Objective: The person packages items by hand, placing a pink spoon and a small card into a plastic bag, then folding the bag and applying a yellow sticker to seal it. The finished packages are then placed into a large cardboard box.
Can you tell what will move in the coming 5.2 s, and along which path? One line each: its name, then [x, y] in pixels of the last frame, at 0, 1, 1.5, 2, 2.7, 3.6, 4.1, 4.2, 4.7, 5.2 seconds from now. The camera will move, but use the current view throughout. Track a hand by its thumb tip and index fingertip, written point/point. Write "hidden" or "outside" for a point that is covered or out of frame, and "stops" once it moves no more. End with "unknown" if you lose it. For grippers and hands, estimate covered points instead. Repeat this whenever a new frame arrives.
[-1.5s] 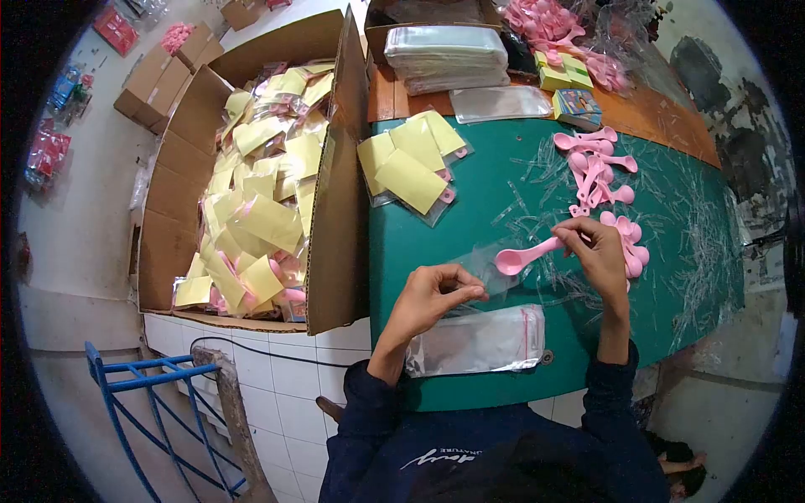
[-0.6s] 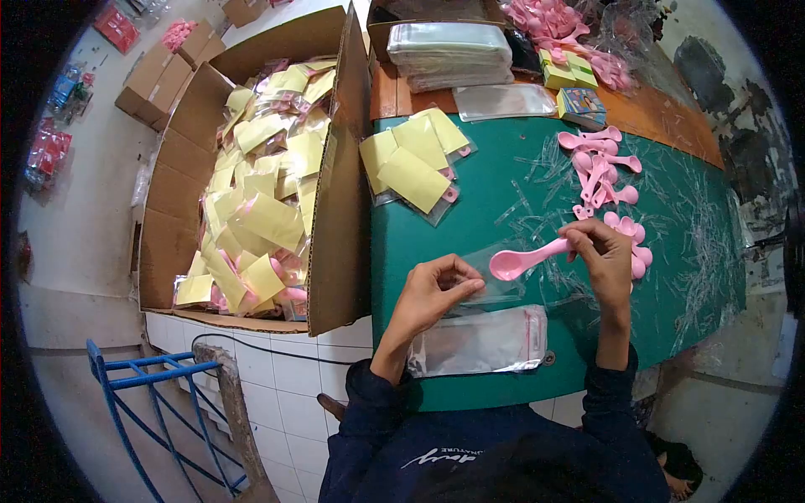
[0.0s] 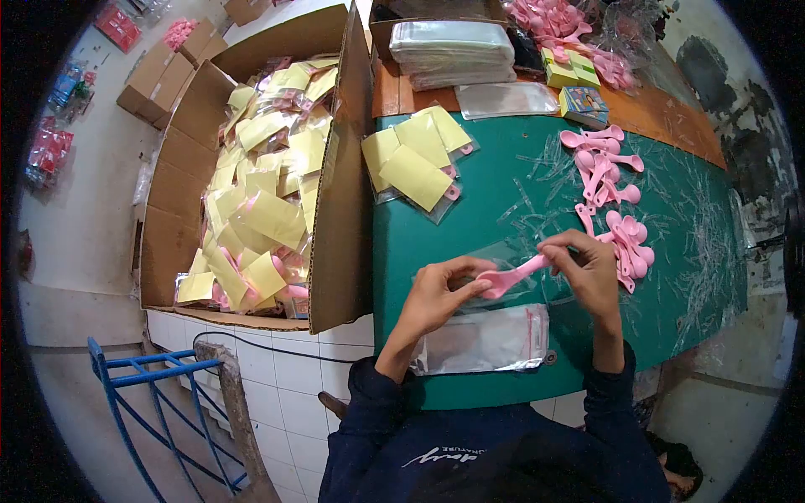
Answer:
pink measuring spoon: [513, 277] [517, 412] [457, 376] [461, 320] hidden [501, 315] hidden hidden hidden hidden
clear plastic bag: [491, 287] [473, 391] [424, 360] [454, 310] [486, 301] [505, 302] [483, 250] [484, 251] [479, 269] [485, 274]
printed card with yellow back: [584, 99] [584, 99] [586, 98] [535, 220] [535, 293] [491, 296] [486, 238] [487, 238] [479, 261] [486, 266]
left hand: [488, 283]/[490, 268] [468, 374]/[503, 380] [406, 368]/[450, 361] [447, 286]/[479, 279] [489, 292]/[500, 286] [471, 313]/[461, 253] [456, 307]/[441, 268] [454, 311]/[442, 268] [462, 312]/[451, 266] [480, 323]/[463, 265]
right hand: [546, 250]/[540, 245] [605, 99]/[613, 106] [609, 92]/[613, 90] [581, 223]/[574, 182] [568, 285]/[557, 262] [524, 294]/[530, 290] [491, 316]/[483, 291] [480, 320]/[476, 300] [471, 348]/[473, 336] [502, 358]/[506, 342]

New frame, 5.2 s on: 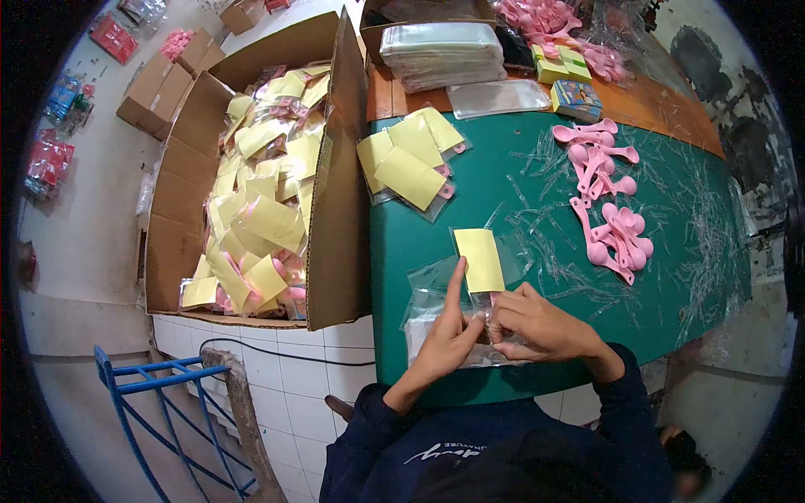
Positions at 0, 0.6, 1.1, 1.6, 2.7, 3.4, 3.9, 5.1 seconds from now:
pink measuring spoon: hidden [496, 297] [493, 295] [488, 296] [489, 296] [445, 184] stops
clear plastic bag: [479, 269] [482, 269] [477, 269] [468, 267] [463, 268] [421, 154] stops
printed card with yellow back: [479, 260] [483, 258] [474, 259] [465, 261] [461, 263] [419, 150] stops
pink measuring spoon: [616, 265] [616, 265] [616, 265] [616, 265] [616, 265] [622, 258] [589, 261] [566, 266]
clear plastic bag: [438, 277] [438, 277] [438, 277] [438, 277] [438, 277] [486, 266] [493, 266] [492, 304]
left hand: [477, 318]/[458, 261] [479, 322]/[477, 280] [467, 337]/[473, 300] [454, 325]/[454, 314] [458, 312]/[453, 289] [482, 258]/[481, 239] [485, 260]/[470, 253] [494, 311]/[487, 304]
right hand: [498, 352]/[501, 336] [648, 180]/[650, 174] [501, 306]/[498, 289] [501, 314]/[502, 299] [496, 290]/[490, 274] [634, 272]/[634, 262] [619, 252]/[625, 231] [612, 250]/[619, 233]

